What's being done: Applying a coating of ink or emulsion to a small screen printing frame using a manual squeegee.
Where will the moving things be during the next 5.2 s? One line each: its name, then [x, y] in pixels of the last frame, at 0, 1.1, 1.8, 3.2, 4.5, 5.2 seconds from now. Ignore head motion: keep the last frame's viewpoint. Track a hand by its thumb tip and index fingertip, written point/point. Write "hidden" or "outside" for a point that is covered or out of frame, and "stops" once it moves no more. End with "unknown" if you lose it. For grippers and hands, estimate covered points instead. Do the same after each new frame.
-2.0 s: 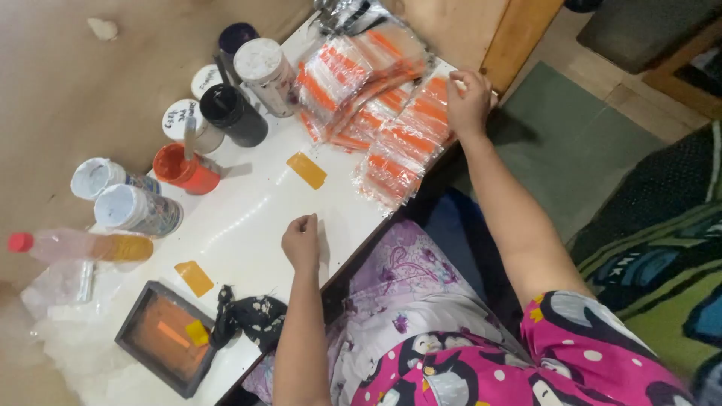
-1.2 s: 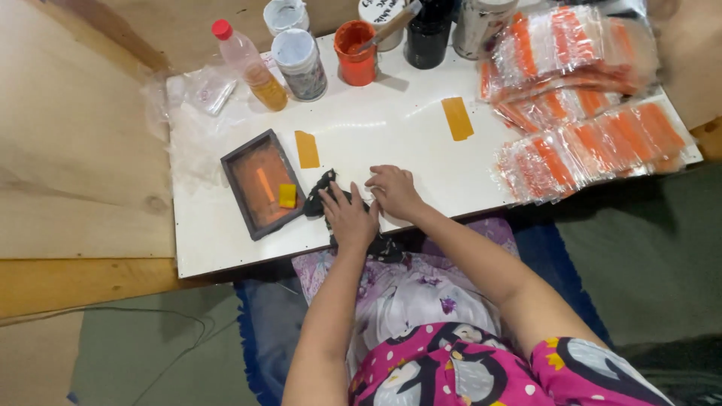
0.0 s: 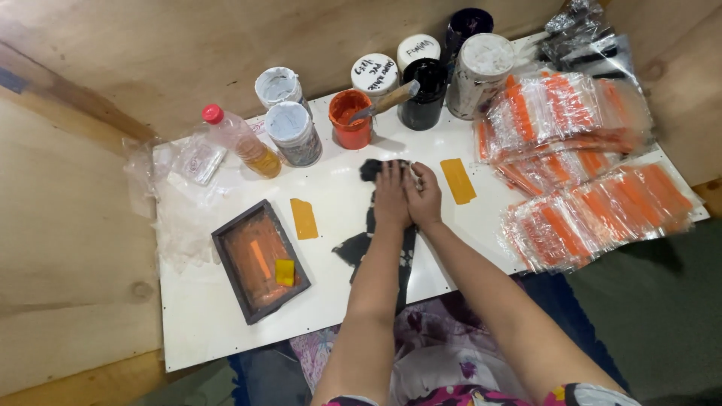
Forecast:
black floral cloth rag: [384, 220] [399, 215] [423, 216] [344, 192] [379, 233] [356, 260]
left hand: [417, 192]/[407, 167] [429, 236]/[409, 214] [437, 244]/[414, 213] [355, 189]/[330, 176] [391, 239]/[362, 219] [353, 245]/[334, 231]
right hand: [406, 177]/[412, 165] [399, 198]/[412, 170] [429, 208]/[457, 182] [354, 192]/[350, 175] [391, 238]/[393, 210] [344, 274]/[338, 247]

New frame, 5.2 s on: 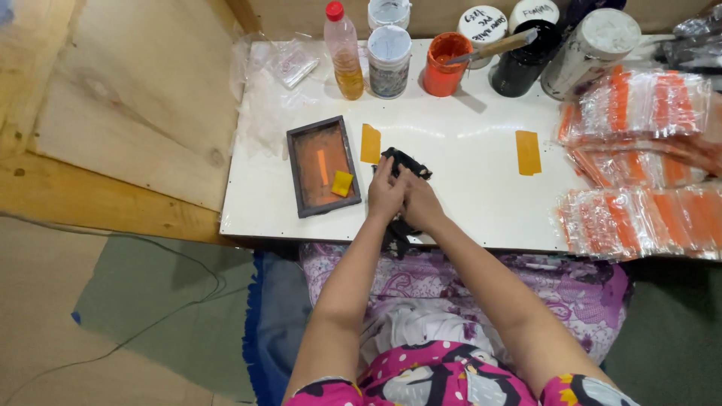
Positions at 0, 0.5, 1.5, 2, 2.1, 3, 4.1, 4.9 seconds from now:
black floral cloth rag: [402, 192] [396, 164] [397, 150] [397, 151] [398, 152] [403, 153] [422, 136] [357, 93]
clear plastic pouch strip: hidden hidden hidden [292, 61] [291, 59] [354, 98] [484, 137] [481, 141]
left hand: [408, 172]/[392, 158] [343, 110]/[326, 110] [349, 94]/[339, 82] [322, 75]/[304, 69] [321, 73]/[295, 67] [387, 113]/[377, 112] [403, 149]/[402, 141] [397, 108]/[368, 89]
right hand: [389, 198]/[390, 174] [391, 160]/[392, 141] [391, 149]/[393, 130] [391, 150]/[393, 131] [391, 149]/[394, 131] [399, 149]/[401, 135] [496, 149]/[493, 151] [500, 148]/[490, 159]

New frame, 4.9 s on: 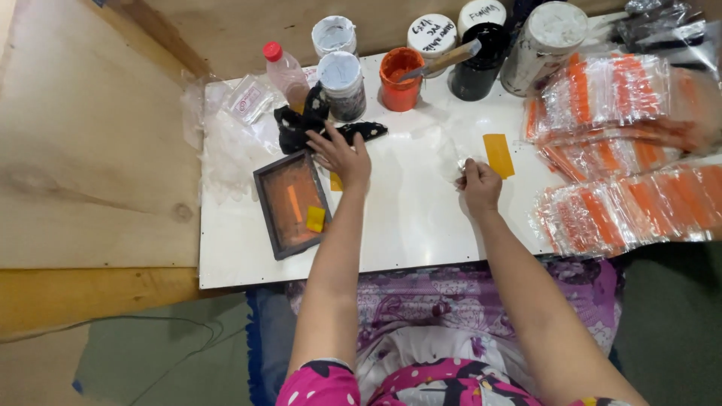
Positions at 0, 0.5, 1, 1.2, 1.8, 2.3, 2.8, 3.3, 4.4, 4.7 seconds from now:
black floral cloth rag: [316, 126] [327, 144] stops
clear plastic pouch strip: [449, 156] [446, 180] [420, 179] [417, 176] [415, 173] [418, 172] stops
left hand: [359, 136]/[326, 122] [445, 192]/[432, 172] [401, 215]/[386, 201] [401, 217]/[383, 203] [399, 211]/[381, 202] [406, 215]/[385, 199] [405, 214]/[386, 200] [404, 215]/[381, 198] [394, 206]/[373, 193] [394, 206]/[373, 194]
right hand: [469, 160]/[462, 173] [463, 177]/[481, 164] [454, 188]/[453, 183] [441, 198]/[447, 189] [449, 194]/[457, 187] [454, 199]/[466, 184] [454, 198]/[466, 185] [457, 200]/[473, 178] stops

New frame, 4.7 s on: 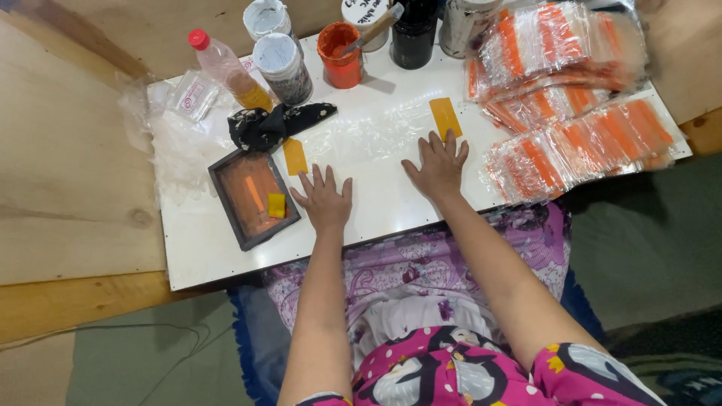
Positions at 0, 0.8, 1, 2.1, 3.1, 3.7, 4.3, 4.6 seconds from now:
small screen printing frame: [254, 195] [254, 195] [254, 195] [254, 195] [265, 193] [240, 180] [253, 203] [258, 208]
left hand: [349, 178]/[328, 170] [349, 179]/[330, 171] [348, 179]/[328, 171] [297, 177]/[289, 166] [255, 230]/[248, 228] [241, 221]/[234, 220] [239, 236]/[236, 235] [245, 240]/[241, 239]

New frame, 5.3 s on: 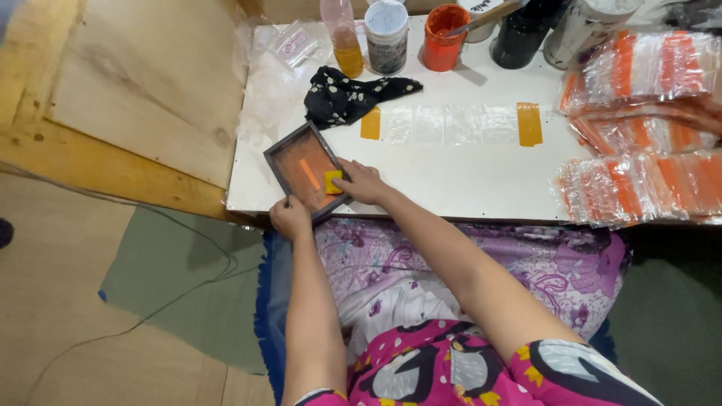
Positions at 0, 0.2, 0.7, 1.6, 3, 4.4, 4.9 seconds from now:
small screen printing frame: [309, 173] [303, 167] [401, 135] [505, 115] stops
small yellow squeegee: [333, 182] [333, 182] [333, 182] [333, 182] [333, 182] [333, 182] [520, 148]
left hand: [292, 199]/[288, 200] [295, 199]/[288, 199] [393, 182]/[368, 156] [476, 168]/[465, 137] [474, 167]/[473, 149] stops
right hand: [330, 178]/[337, 160] [337, 173]/[334, 155] [444, 158]/[441, 140] [541, 149]/[543, 137] [521, 141]/[537, 137] [547, 135]/[549, 125] [524, 153]/[531, 144]

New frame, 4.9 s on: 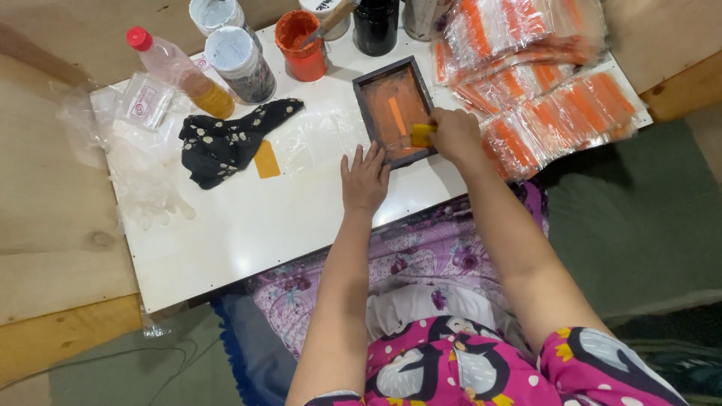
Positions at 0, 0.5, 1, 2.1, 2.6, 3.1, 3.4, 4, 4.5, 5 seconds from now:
small yellow squeegee: [422, 134] [420, 129] [408, 140] [399, 93] [383, 107] [389, 100] [392, 99] [391, 95] [400, 86] [399, 88]
right hand: [428, 134]/[431, 123] [434, 131]/[435, 133] [423, 151]/[420, 149] [407, 95]/[406, 85] [393, 104]/[391, 99] [399, 96]/[403, 98] [403, 94]/[407, 96] [402, 92]/[402, 93] [405, 91]/[409, 92] [412, 91]/[411, 92]

